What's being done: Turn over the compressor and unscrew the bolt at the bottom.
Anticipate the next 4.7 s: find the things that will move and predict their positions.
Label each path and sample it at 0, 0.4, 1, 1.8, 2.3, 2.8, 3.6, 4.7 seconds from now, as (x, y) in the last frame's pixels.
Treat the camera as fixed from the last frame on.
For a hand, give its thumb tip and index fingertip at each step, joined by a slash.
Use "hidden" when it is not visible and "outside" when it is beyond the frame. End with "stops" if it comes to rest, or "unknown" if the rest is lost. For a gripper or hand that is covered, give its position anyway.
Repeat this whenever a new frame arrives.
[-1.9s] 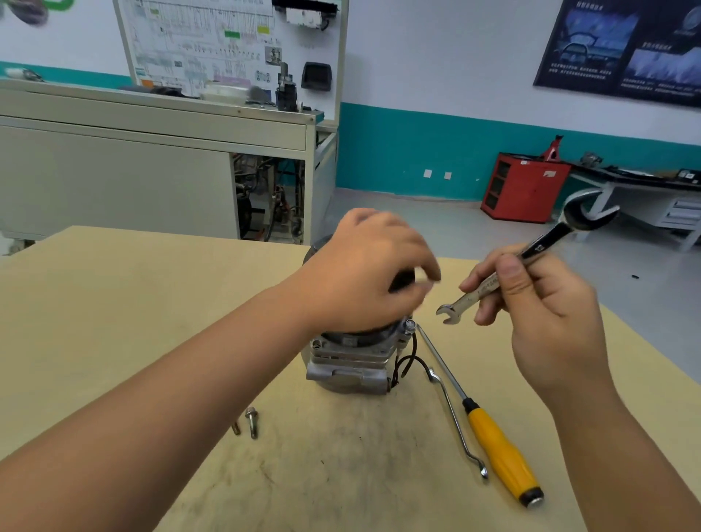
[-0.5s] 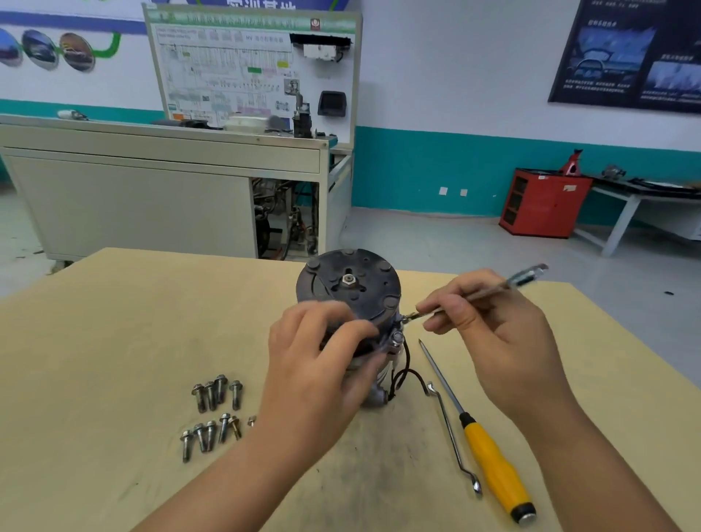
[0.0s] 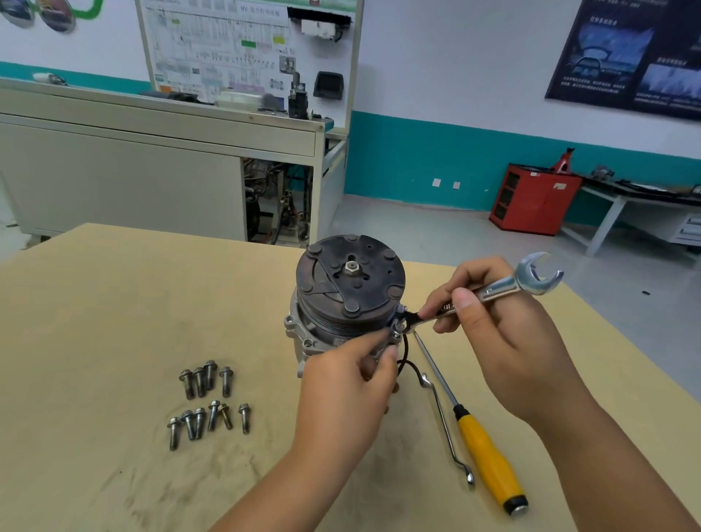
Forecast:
silver open-end wrench: (476, 298) (470, 306) (475, 307) (461, 301) (473, 301) (456, 279) (438, 260) (444, 266)
left hand: (395, 347)/(409, 329) (402, 346)/(409, 308) (403, 346)/(401, 308) (404, 348)/(404, 313) (410, 355)/(411, 317) (402, 362)/(395, 317) (389, 365)/(385, 323) (348, 353)/(295, 303)
right hand: (454, 290)/(441, 295) (440, 298)/(430, 301) (446, 299)/(434, 305) (433, 298)/(403, 309) (444, 290)/(418, 305) (437, 275)/(429, 284) (420, 260)/(415, 264) (430, 267)/(421, 270)

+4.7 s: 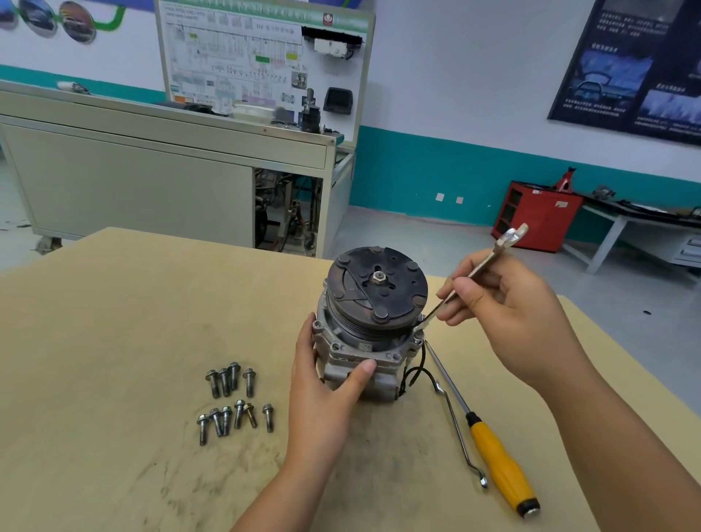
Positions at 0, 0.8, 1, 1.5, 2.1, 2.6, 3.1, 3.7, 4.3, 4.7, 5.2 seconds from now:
silver open-end wrench: (468, 279) (551, 319) (558, 331) (566, 349) (504, 367) (500, 363) (510, 342) (526, 313) (454, 249) (410, 246) (395, 244)
silver hex bolt: (417, 335) (421, 339) (391, 352) (314, 385) (221, 424) (192, 434) (193, 437) (193, 437) (193, 437) (193, 437) hidden
left hand: (372, 358)/(325, 309) (426, 329)/(425, 314) (429, 328)/(422, 321) (426, 338)/(418, 332) (227, 403)/(225, 395) (195, 407)/(200, 402) (363, 378)/(293, 299) (415, 324)/(387, 261) (356, 308)/(373, 257) (360, 298)/(376, 253) (397, 288)/(399, 275)
right hand: (454, 279)/(447, 282) (531, 299)/(525, 306) (532, 310)/(528, 318) (539, 329)/(538, 336) (484, 343)/(480, 357) (485, 336)/(475, 351) (505, 313)/(490, 325) (510, 293)/(512, 277) (442, 230)/(439, 241) (387, 225)/(392, 240) (368, 233)/(378, 243)

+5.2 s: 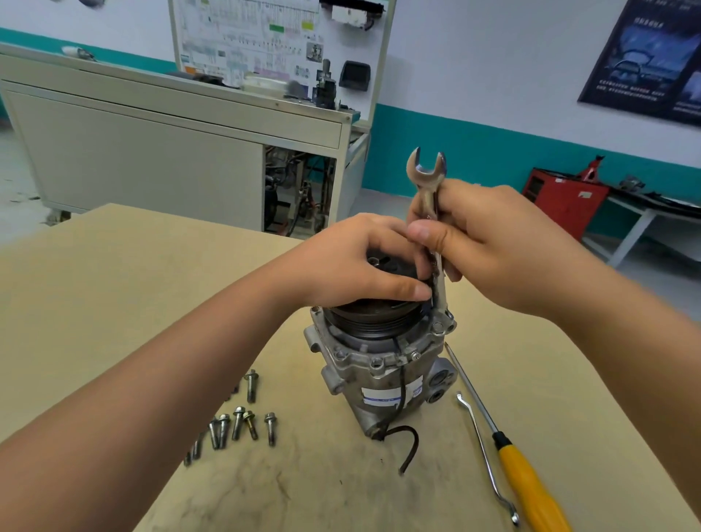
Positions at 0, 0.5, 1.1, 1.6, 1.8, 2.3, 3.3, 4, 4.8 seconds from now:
silver open-end wrench: (434, 243) (432, 253) (435, 255) (468, 241) (465, 249) (464, 250) (464, 250) (487, 269) (484, 273)
left hand: (429, 295)/(435, 282) (430, 299)/(433, 287) (434, 215)/(459, 183) (475, 200)/(489, 176) (472, 208)/(488, 186) (472, 212)/(484, 194) (451, 223)/(469, 185) (460, 236)/(499, 224) (471, 323)/(480, 317)
right hand: (398, 227)/(412, 241) (401, 240)/(413, 248) (408, 235)/(414, 260) (452, 216)/(454, 253) (448, 226)/(451, 259) (447, 230)/(450, 264) (443, 243)/(454, 283) (469, 254)/(445, 261) (489, 233)/(490, 198)

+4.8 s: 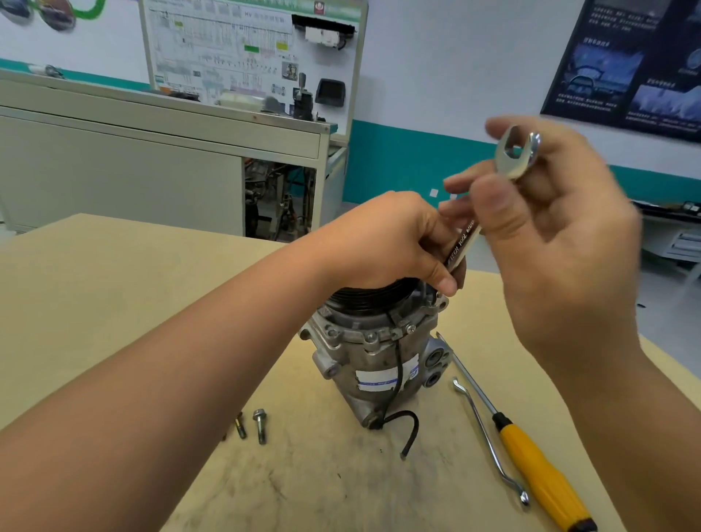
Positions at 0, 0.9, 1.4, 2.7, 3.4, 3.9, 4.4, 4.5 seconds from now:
silver open-end wrench: (474, 223) (455, 208) (437, 201) (441, 207) (465, 208) (473, 206) stops
left hand: (463, 288)/(472, 275) (453, 234)/(455, 242) (452, 240)/(452, 251) (464, 265)/(467, 270) (465, 264)/(454, 274) (477, 255)/(463, 272) (470, 252)/(451, 278) (468, 256)/(454, 279)
right hand: (479, 160)/(475, 135) (483, 91)/(449, 140) (439, 81)/(431, 140) (475, 64)/(424, 158) (546, 81)/(455, 142) (527, 78)/(479, 127) (528, 77)/(484, 122) (528, 79)/(489, 124)

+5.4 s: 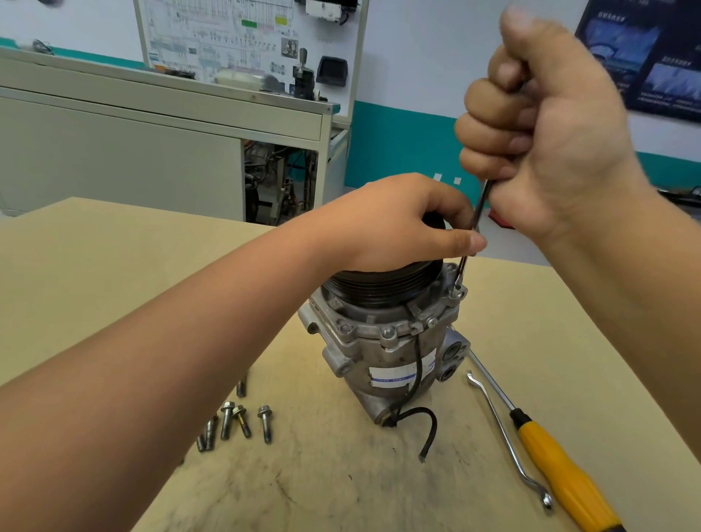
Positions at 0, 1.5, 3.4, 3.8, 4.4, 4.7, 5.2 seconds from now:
silver open-end wrench: (487, 181) (461, 177) (442, 208) (447, 237) (521, 203) (642, 170) (610, 317)
left hand: (481, 238)/(467, 248) (488, 234)/(444, 239) (470, 277)/(461, 236) (480, 294)/(463, 228) (481, 284)/(463, 273) (476, 231)/(442, 192) (445, 235)/(439, 188)
right hand: (496, 30)/(511, 85) (427, 11)/(437, 92) (427, 73)/(411, 175) unknown

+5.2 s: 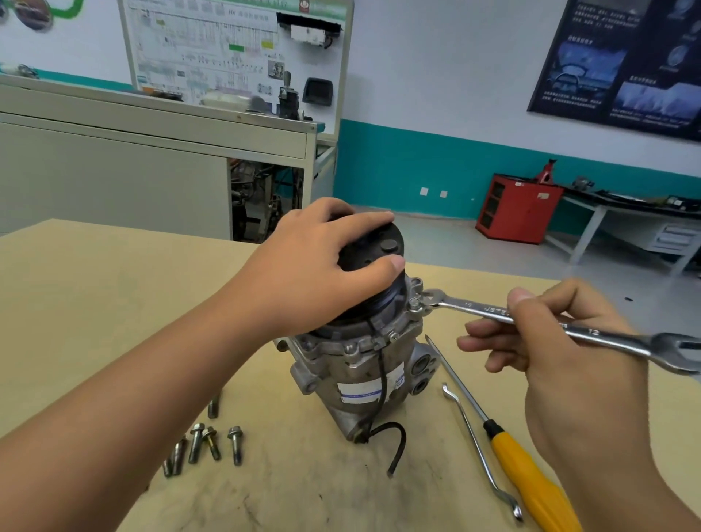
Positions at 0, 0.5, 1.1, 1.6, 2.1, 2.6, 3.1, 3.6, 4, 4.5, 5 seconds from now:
silver open-end wrench: (559, 327) (506, 281) (549, 323) (554, 355) (540, 342) (429, 253) (532, 257) (533, 353) (435, 258) (543, 274) (545, 276)
right hand: (512, 289)/(513, 321) (489, 243)/(482, 279) (489, 271)/(511, 307) (487, 304)/(506, 344) (477, 296)/(492, 334) (403, 220)/(416, 254) (483, 224)/(509, 250) (468, 298)/(489, 334) (409, 244)/(432, 264) (478, 252)/(499, 277) (484, 245)/(485, 286)

